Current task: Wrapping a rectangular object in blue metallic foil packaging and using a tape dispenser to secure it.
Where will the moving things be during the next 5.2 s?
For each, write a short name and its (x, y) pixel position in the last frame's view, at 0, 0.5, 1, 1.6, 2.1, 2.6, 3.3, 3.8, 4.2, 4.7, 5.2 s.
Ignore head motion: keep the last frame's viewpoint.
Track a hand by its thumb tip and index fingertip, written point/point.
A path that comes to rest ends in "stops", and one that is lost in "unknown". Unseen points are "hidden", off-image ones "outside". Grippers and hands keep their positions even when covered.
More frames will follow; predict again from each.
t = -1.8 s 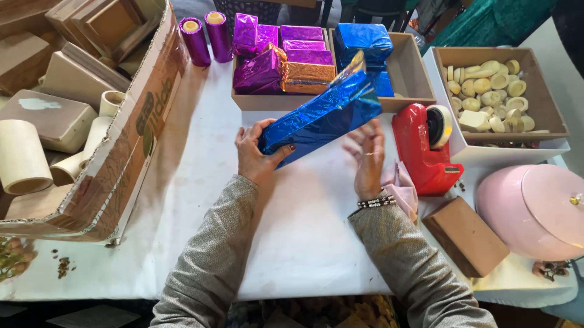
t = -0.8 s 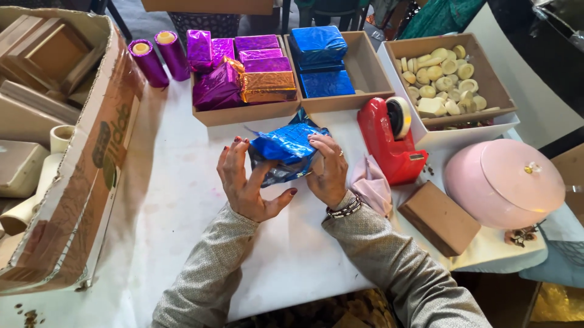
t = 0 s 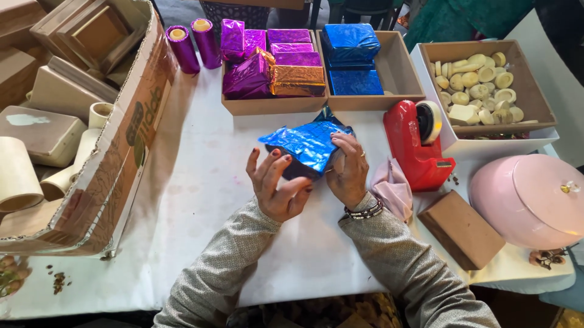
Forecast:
block wrapped in blue foil: (306, 149) (306, 146) (329, 139) (352, 125) (352, 125) (354, 124) (358, 120) (323, 144) (318, 154) (315, 166) (317, 161)
left hand: (308, 184)/(304, 179) (317, 202)/(310, 160) (308, 179)/(281, 126) (296, 161)/(292, 141) (295, 153)/(297, 157) (277, 145)/(288, 161) (263, 142)/(265, 140) (305, 168)/(286, 142) (308, 172)/(290, 149) (310, 171)/(301, 159) (311, 171)/(291, 149)
right hand: (332, 160)/(335, 139) (337, 164)/(334, 139) (326, 167)/(337, 143) (370, 133)/(363, 122) (370, 134)/(362, 122) (372, 135)/(367, 121) (367, 142)/(376, 129) (323, 169)/(332, 142) (329, 170)/(348, 146) (325, 172)/(337, 154) (350, 167)/(354, 140)

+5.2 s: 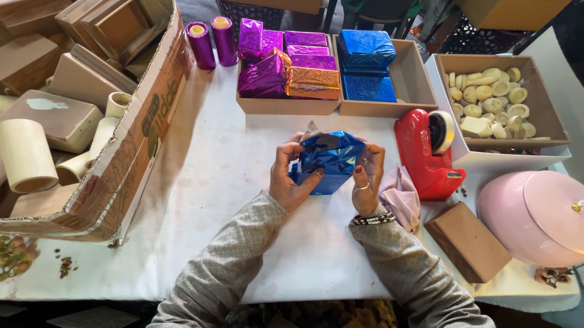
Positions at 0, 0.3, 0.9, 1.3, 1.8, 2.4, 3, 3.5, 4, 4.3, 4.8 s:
block wrapped in blue foil: (327, 161) (327, 158) (336, 148) (332, 160) (326, 161) (323, 158) (326, 164) (328, 160) (329, 162) (323, 168) (331, 158)
left hand: (320, 171)/(302, 148) (321, 180)/(304, 147) (355, 177)/(331, 164) (361, 164)/(350, 162) (297, 174)/(312, 158) (307, 159)/(287, 97) (312, 172)/(298, 148) (319, 174)/(292, 156) (321, 173)/(309, 162) (319, 173)/(310, 163) (320, 172)/(294, 144)
right hand: (359, 169)/(364, 143) (333, 189)/(352, 143) (319, 177)/(333, 151) (320, 181)/(334, 147) (316, 183)/(335, 146) (320, 180)/(337, 147) (329, 178)/(343, 147) (356, 177)/(359, 157) (344, 179)/(351, 160) (344, 180)/(345, 160) (366, 178)/(362, 149)

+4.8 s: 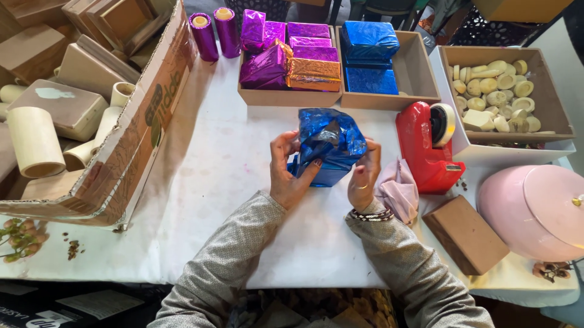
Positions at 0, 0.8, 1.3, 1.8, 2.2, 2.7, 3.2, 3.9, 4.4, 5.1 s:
block wrapped in blue foil: (328, 149) (330, 138) (323, 151) (333, 151) (331, 151) (333, 152) (332, 163) (330, 163) (331, 163) (312, 149)
left hand: (318, 162)/(293, 134) (353, 156)/(339, 155) (327, 139)/(317, 115) (322, 166)/(304, 149) (323, 162)/(310, 133) (324, 161)/(302, 148) (328, 165)/(323, 155) (329, 162)/(300, 123) (329, 164)/(322, 149) (307, 155)/(300, 149)
right hand: (362, 168)/(360, 141) (324, 165)/(351, 134) (326, 168)/(337, 148) (345, 158)/(350, 128) (345, 160)/(344, 134) (355, 158)/(361, 141) (352, 169)/(352, 153) (349, 164)/(353, 127) (344, 153)/(342, 147) (319, 162)/(338, 136)

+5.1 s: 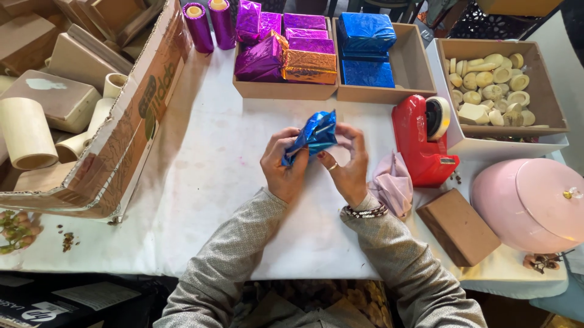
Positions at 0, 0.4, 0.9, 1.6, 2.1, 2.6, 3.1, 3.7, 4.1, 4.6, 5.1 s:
block wrapped in blue foil: (310, 139) (305, 145) (309, 139) (311, 136) (320, 119) (321, 134) (325, 132) (328, 138) (328, 134) (319, 140) (317, 145)
left hand: (305, 145)/(299, 139) (350, 185)/(350, 157) (329, 168)/(326, 144) (324, 162)/(311, 129) (314, 161)/(303, 131) (309, 151)/(278, 113) (320, 149)/(295, 119) (353, 172)/(333, 140) (357, 145)/(332, 134) (334, 136)/(320, 134) (308, 111)/(299, 117)
right hand: (317, 153)/(337, 127) (350, 139)/(348, 125) (371, 125)/(349, 121) (372, 125)/(345, 119) (347, 143)/(345, 116) (321, 162)/(333, 131) (331, 155)/(339, 127) (320, 164)/(332, 135) (323, 150)/(329, 133) (322, 164)/(347, 134) (317, 163)/(332, 148)

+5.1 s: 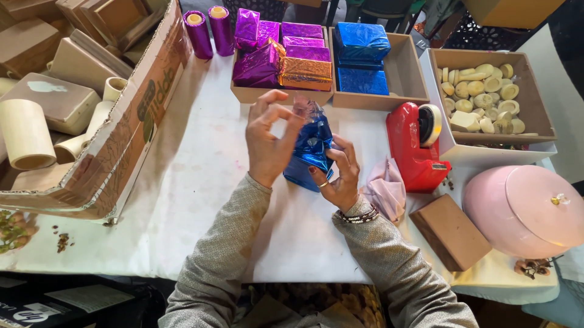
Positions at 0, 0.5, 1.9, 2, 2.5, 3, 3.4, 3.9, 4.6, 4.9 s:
block wrapped in blue foil: (310, 149) (315, 147) (319, 161) (317, 161) (317, 158) (317, 155) stops
left hand: (302, 114)/(293, 120) (314, 154)/(300, 109) (315, 150)/(315, 149) (311, 151)/(312, 146) (310, 154)/(320, 143) (298, 151)/(319, 142) (305, 142)/(317, 142) (315, 148)/(285, 100) (313, 148)/(307, 118) (291, 126)/(288, 127)
right hand: (310, 166)/(326, 151) (323, 159)/(335, 146) (323, 160)/(338, 125) (321, 159)/(335, 131) (330, 154)/(329, 142) (332, 149)/(328, 146) (333, 153)/(329, 148) (324, 151)/(331, 146) (330, 146)/(342, 120) (329, 146)/(340, 121)

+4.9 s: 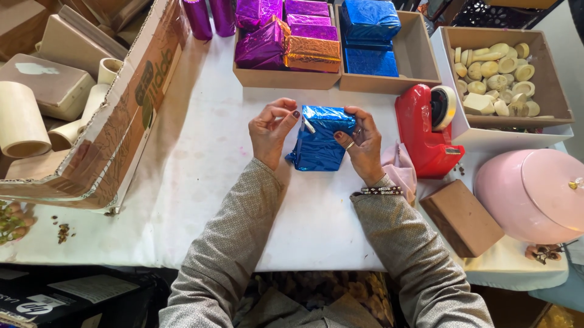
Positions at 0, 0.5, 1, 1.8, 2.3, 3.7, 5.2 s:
left hand: (296, 114)/(293, 114) (321, 129)/(320, 107) (329, 140)/(317, 113) (329, 136)/(317, 110) stops
right hand: (335, 135)/(347, 109) (335, 137)/(347, 109) (335, 137)/(343, 109) (365, 182)/(369, 168) (470, 135)/(471, 136) (455, 158)/(451, 163) (338, 137)/(339, 149)

